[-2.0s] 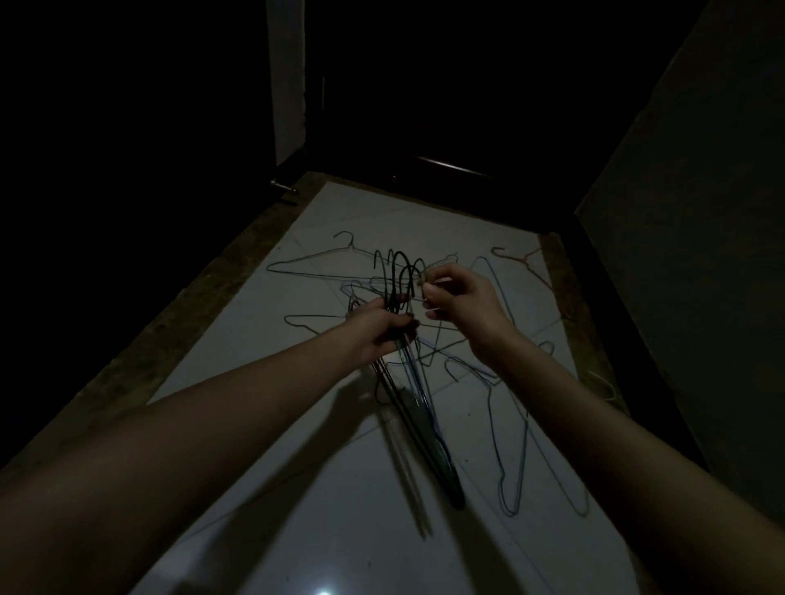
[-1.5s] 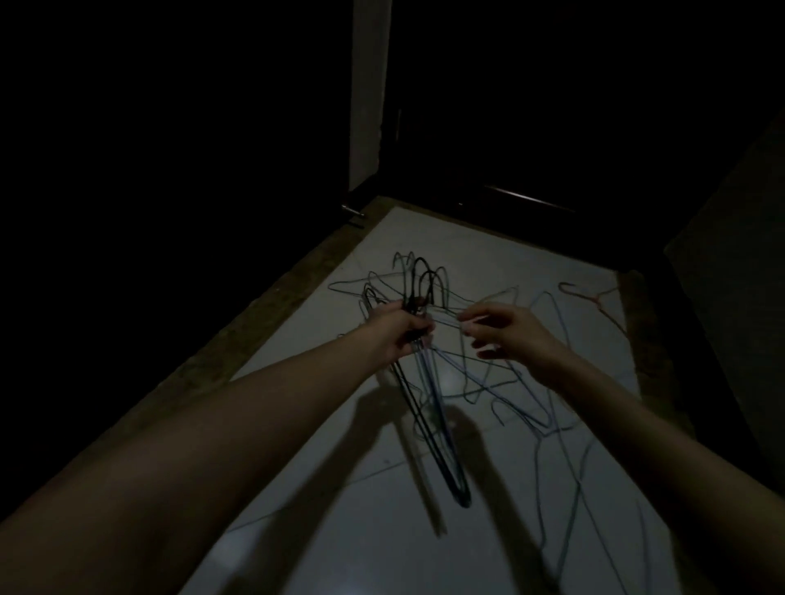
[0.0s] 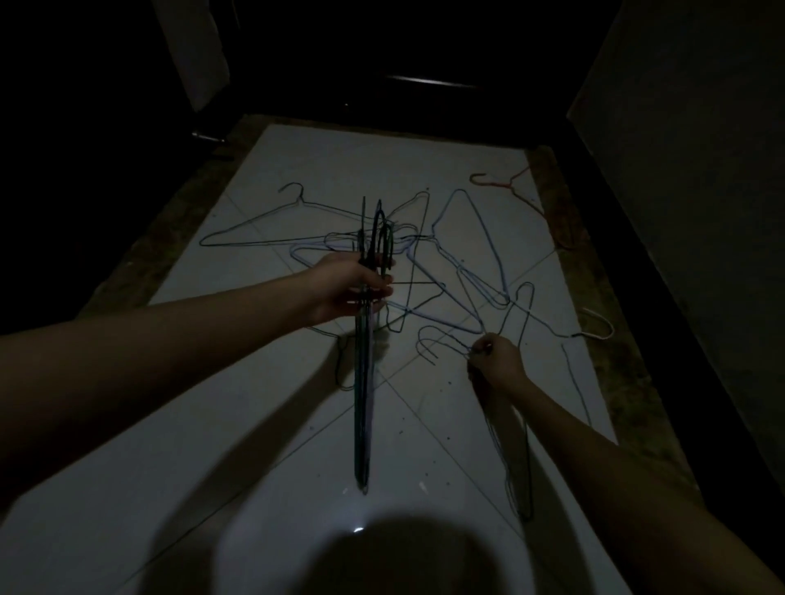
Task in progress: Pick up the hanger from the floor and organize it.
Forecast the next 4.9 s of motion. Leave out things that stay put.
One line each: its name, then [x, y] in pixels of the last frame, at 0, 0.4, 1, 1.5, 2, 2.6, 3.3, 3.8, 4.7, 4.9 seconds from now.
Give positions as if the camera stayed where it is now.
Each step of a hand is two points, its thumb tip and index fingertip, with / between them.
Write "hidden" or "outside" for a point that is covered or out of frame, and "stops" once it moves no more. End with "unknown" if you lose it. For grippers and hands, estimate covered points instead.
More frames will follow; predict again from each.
bunch of wire hangers: [368, 325] [365, 333] [371, 357] [328, 338] [264, 315] [215, 322] [269, 353] [375, 341] [469, 317] [475, 321]
dark blue wire hanger: [512, 380] [515, 376] [426, 366] [317, 354] hidden hidden hidden hidden hidden hidden
green wire hanger: [343, 321] [343, 321] [343, 321] [343, 321] [343, 321] [317, 309] [317, 353] [396, 348] hidden hidden
white wire hanger: [548, 343] [548, 343] [548, 343] [548, 343] [548, 343] [548, 343] [548, 343] [548, 343] [536, 358] [540, 361]
left hand: [381, 287]/[396, 265] [376, 290]/[385, 267] [385, 302]/[391, 276] [323, 286]/[332, 251] [263, 273]/[267, 243] [212, 279]/[216, 250] [259, 306]/[267, 281] [373, 293]/[382, 278] [480, 274]/[492, 255] [483, 278]/[490, 262]
right hand: [479, 357]/[474, 354] [495, 338]/[496, 331] [419, 288]/[420, 280] [342, 274]/[336, 273] [351, 342]/[345, 324] [337, 319]/[325, 317] [306, 292]/[297, 285] [389, 276]/[385, 276] [558, 360]/[566, 348] [571, 348]/[575, 341]

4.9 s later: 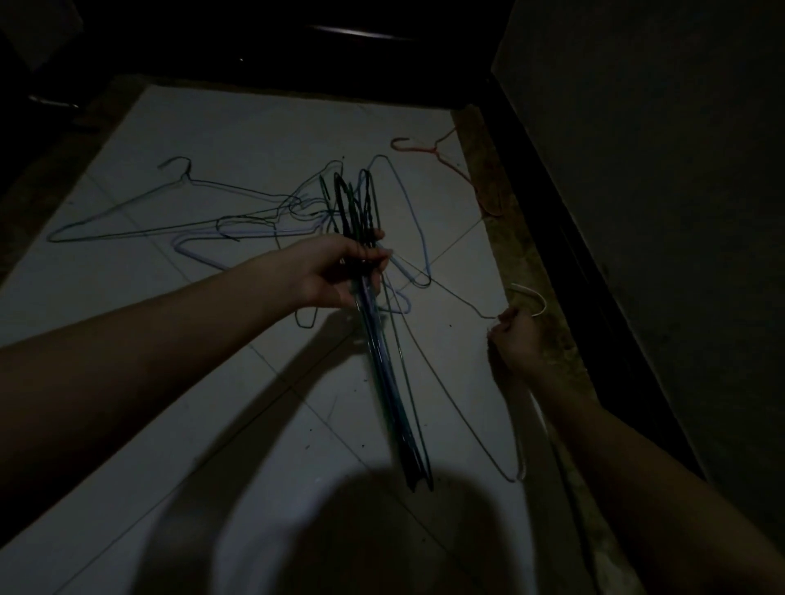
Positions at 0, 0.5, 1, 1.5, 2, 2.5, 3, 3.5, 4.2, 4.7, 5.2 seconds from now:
bunch of wire hangers: [374, 313] [378, 316] [333, 320] [200, 301] [45, 278] [125, 249] [198, 204] [212, 208] [239, 197] [251, 153] [236, 158]
white wire hanger: [470, 341] [495, 348] [452, 311] [273, 259] hidden hidden hidden hidden hidden hidden hidden
light blue wire hanger: [397, 221] [397, 221] [397, 221] [397, 221] [397, 221] [397, 221] [397, 221] [387, 219] [358, 184] [291, 136] [274, 161]
left hand: [381, 260]/[386, 241] [389, 261]/[396, 236] [335, 250]/[355, 212] [185, 215]/[164, 185] [25, 195]/[15, 171] [102, 189]/[105, 166] [166, 158]/[166, 132] [194, 164]/[199, 130] [223, 149]/[232, 116] [218, 99]/[216, 78] [201, 120]/[196, 83]
right hand: [496, 327]/[500, 319] [494, 318]/[498, 301] [431, 259]/[426, 248] [228, 205]/[202, 191] [216, 226]/[210, 212] [299, 239]/[307, 221] [328, 221]/[339, 201] [341, 231]/[346, 213] [328, 154]/[325, 147] [215, 65]/[211, 56] [188, 99]/[188, 103]

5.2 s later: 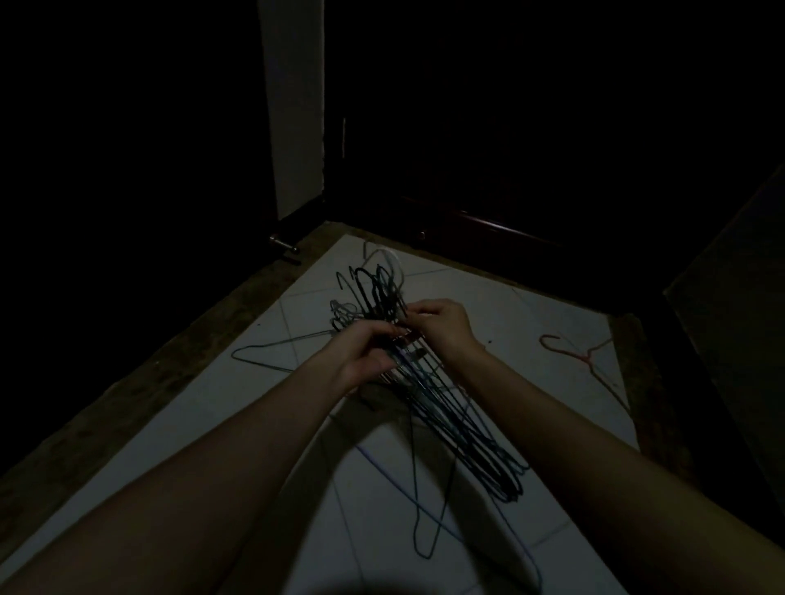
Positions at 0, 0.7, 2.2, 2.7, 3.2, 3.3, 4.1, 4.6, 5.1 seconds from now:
bunch of wire hangers: [423, 380] [384, 394] [372, 387] [387, 408] [374, 401] [364, 397] [322, 375] [321, 373] [342, 354]
lavender wire hanger: [423, 464] [423, 464] [498, 390] [445, 405] [403, 396] hidden hidden hidden hidden
dark gray wire hanger: [329, 356] [329, 356] [329, 356] [329, 356] [329, 356] [329, 356] [347, 356] [357, 340] [363, 319]
left hand: [405, 336]/[416, 315] [383, 341]/[401, 318] [383, 321]/[400, 298] [394, 348]/[412, 324] [366, 348]/[379, 332] [355, 345]/[368, 318] [318, 330]/[336, 307] [317, 325]/[332, 303] [337, 306]/[342, 293]
right hand: [400, 314]/[396, 314] [447, 405]/[447, 398] [535, 322]/[549, 320] [432, 313]/[433, 306] [382, 318]/[382, 310] [386, 330]/[389, 317] [385, 391]/[400, 359] [392, 373]/[404, 356] [426, 336]/[414, 336]

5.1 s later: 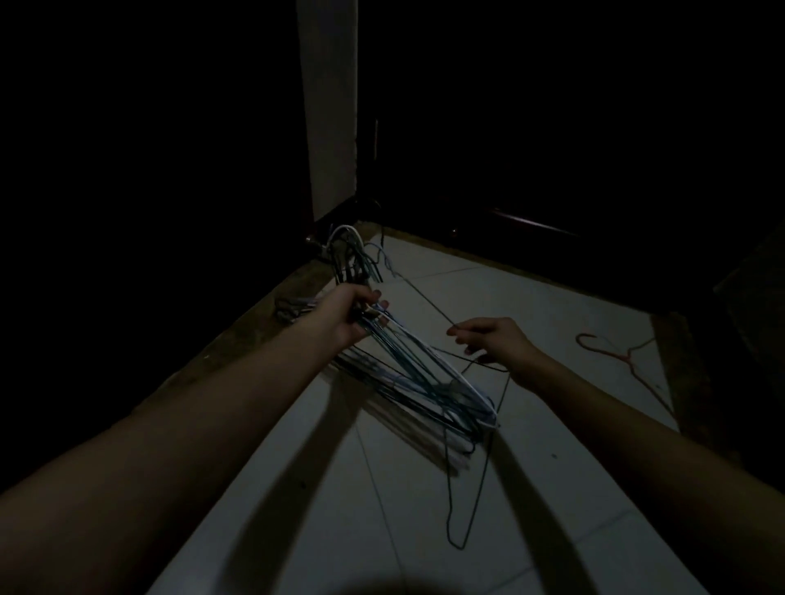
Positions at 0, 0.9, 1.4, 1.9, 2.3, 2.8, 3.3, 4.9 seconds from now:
bunch of wire hangers: [380, 350] [392, 344] [367, 362] [354, 372] [371, 379] [441, 382] [501, 398] [556, 399]
dark gray wire hanger: [399, 317] [409, 336] hidden hidden hidden hidden hidden hidden
dark green wire hanger: [475, 429] [475, 429] [475, 429] [472, 418] [463, 399] [484, 382] hidden hidden
left hand: [376, 303]/[380, 291] [390, 299]/[382, 285] [363, 319]/[362, 304] [364, 338]/[373, 312] [380, 330]/[384, 316] [445, 336]/[453, 319] [504, 349]/[512, 339] [553, 356]/[566, 347]
right hand: [461, 333]/[449, 333] [460, 360]/[448, 359] [442, 402]/[446, 388] [438, 402]/[434, 391] [449, 358]/[446, 350] [449, 320]/[449, 317] [524, 360]/[523, 344] [657, 451]/[649, 442]

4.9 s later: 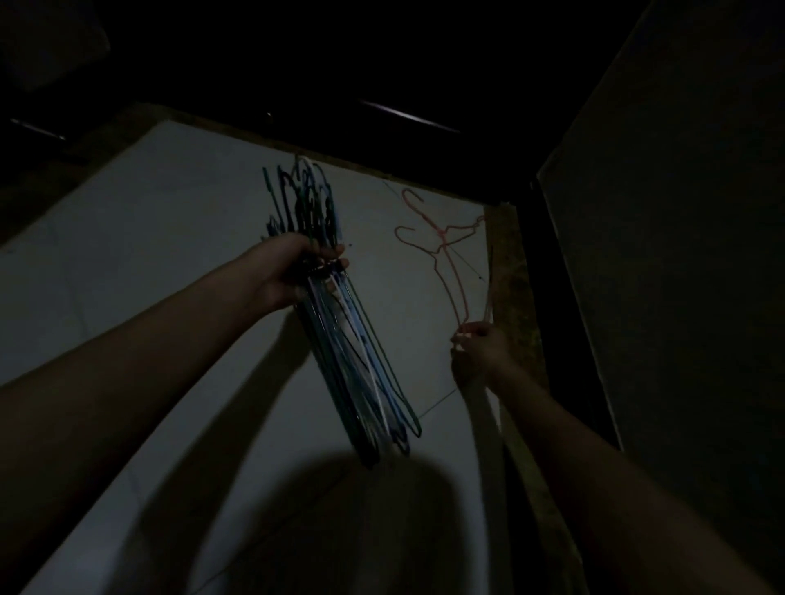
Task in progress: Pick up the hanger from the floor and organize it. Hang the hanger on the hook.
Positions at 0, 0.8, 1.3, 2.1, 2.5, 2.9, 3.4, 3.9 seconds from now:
bunch of wire hangers: [337, 309] [103, 246] outside hidden hidden hidden hidden hidden
red hanger: [464, 264] [224, 170] [156, 199] outside hidden hidden hidden hidden
left hand: [333, 256]/[344, 243] [51, 148]/[59, 124] outside unknown
right hand: [462, 342]/[459, 335] [306, 291]/[272, 284] [277, 299]/[227, 284] outside unknown

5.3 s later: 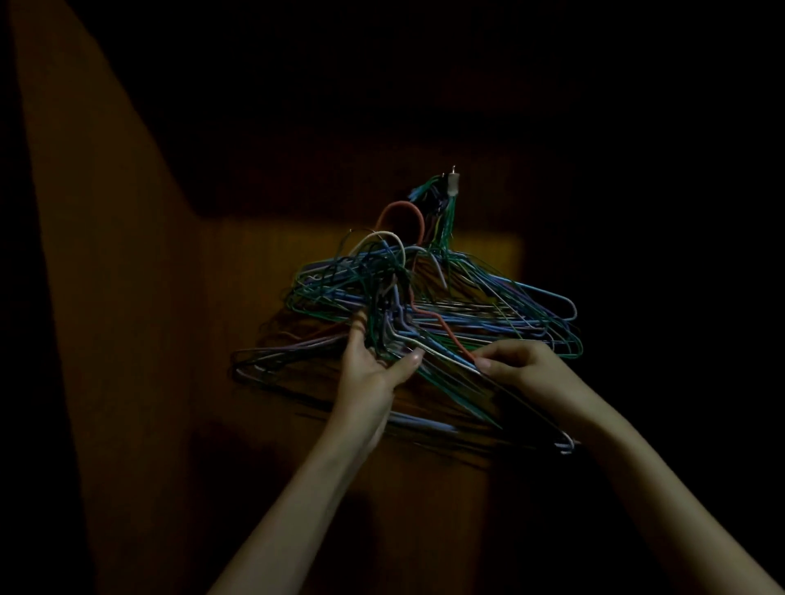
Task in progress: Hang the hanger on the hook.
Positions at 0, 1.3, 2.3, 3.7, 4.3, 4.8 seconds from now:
bunch of wire hangers: [392, 374] [396, 357] [391, 355] [403, 373] [401, 372] [399, 402]
dark green wire hanger: hidden hidden hidden [464, 372] [499, 339] [447, 386]
red hanger: [417, 341] [457, 300] [449, 300] [434, 303] stops
left hand: [419, 356]/[359, 310] [423, 332]/[369, 281] [418, 325]/[364, 282] [437, 346]/[383, 298] [430, 350]/[386, 303] [432, 373]/[380, 322]
right hand: [470, 358]/[463, 364] [513, 294]/[502, 290] [502, 284]/[497, 290] [457, 344]/[453, 342] [486, 321]/[484, 326] [433, 341]/[433, 324]

